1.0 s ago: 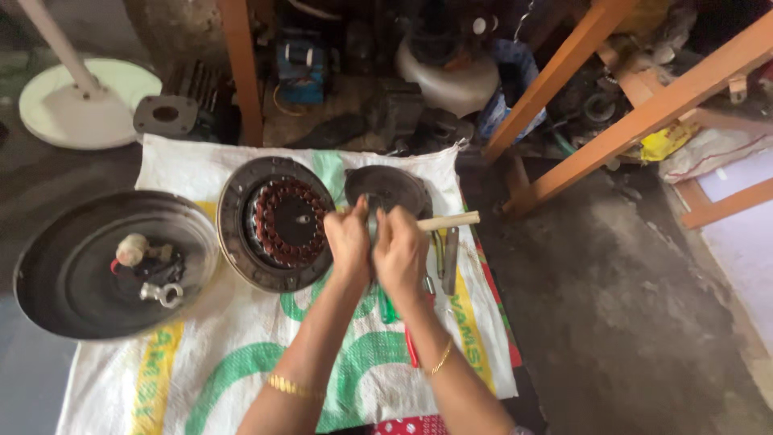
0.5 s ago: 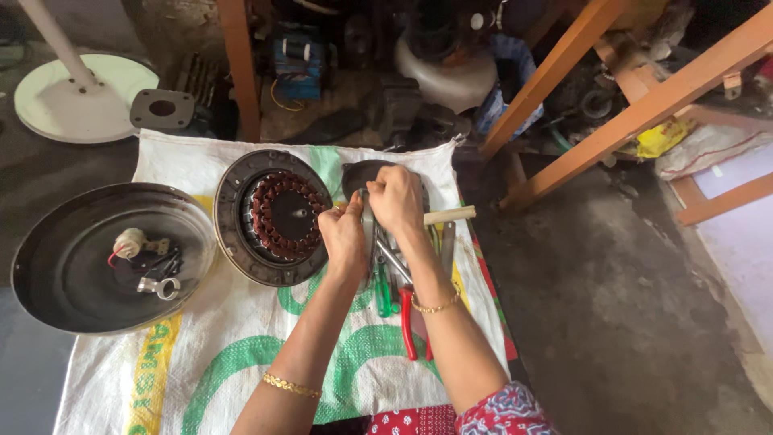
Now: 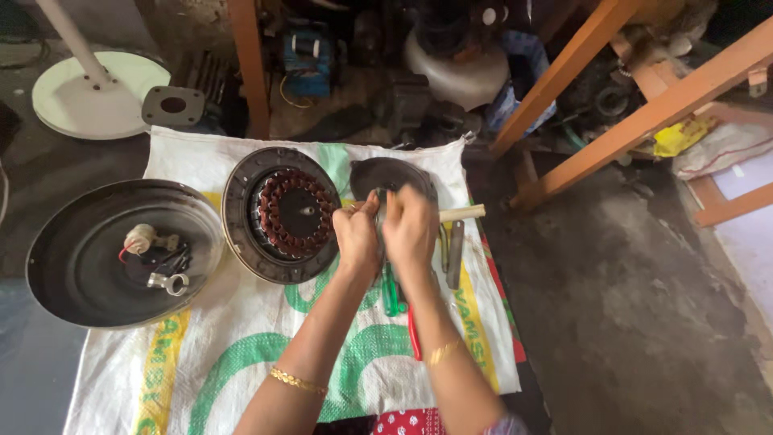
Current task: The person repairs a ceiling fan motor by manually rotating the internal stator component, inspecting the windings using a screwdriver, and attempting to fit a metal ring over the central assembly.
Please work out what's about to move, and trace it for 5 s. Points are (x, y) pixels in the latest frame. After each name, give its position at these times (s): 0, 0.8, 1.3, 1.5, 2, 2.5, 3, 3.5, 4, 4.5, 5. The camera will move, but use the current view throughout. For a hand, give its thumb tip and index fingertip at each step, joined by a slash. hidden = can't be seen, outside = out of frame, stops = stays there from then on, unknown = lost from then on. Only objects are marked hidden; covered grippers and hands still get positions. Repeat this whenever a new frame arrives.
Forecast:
grey metal rotor ring: (379, 230) (373, 227) (373, 229) (375, 226) (373, 229) (370, 225) (371, 228) (375, 219) (368, 230) (374, 214) (375, 220)
left hand: (370, 192)/(377, 206) (355, 197)/(367, 227) (361, 191)/(371, 219) (360, 187)/(370, 216) (358, 186)/(371, 210) (357, 185)/(367, 208) (360, 188)/(372, 209) (360, 183)/(375, 196) (353, 190)/(367, 204) (362, 206)/(370, 227) (361, 179)/(372, 205)
right hand: (390, 194)/(396, 208) (370, 171)/(382, 185) (373, 170)/(387, 184) (378, 190)/(391, 209) (373, 171)/(385, 186) (370, 167)/(382, 182) (380, 209)/(385, 222) (385, 247)/(383, 256) (384, 245)/(388, 260) (378, 182)/(390, 198) (384, 236)/(389, 249)

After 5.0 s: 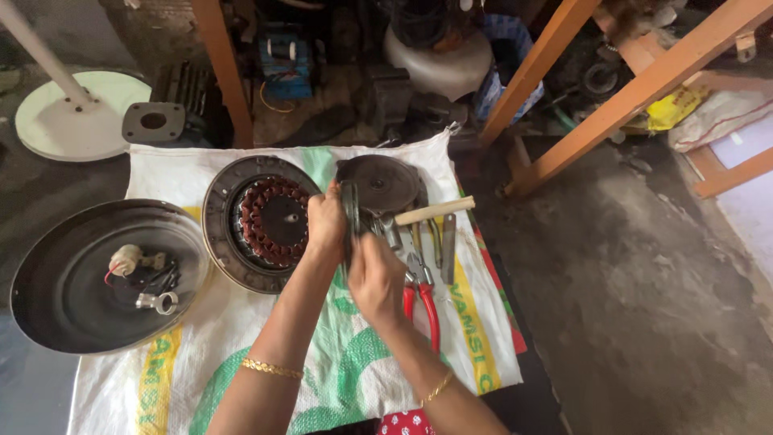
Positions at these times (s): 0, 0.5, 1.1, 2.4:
right hand: (357, 241)/(364, 254) (349, 176)/(364, 191) (343, 162)/(359, 172) (387, 200)/(384, 209)

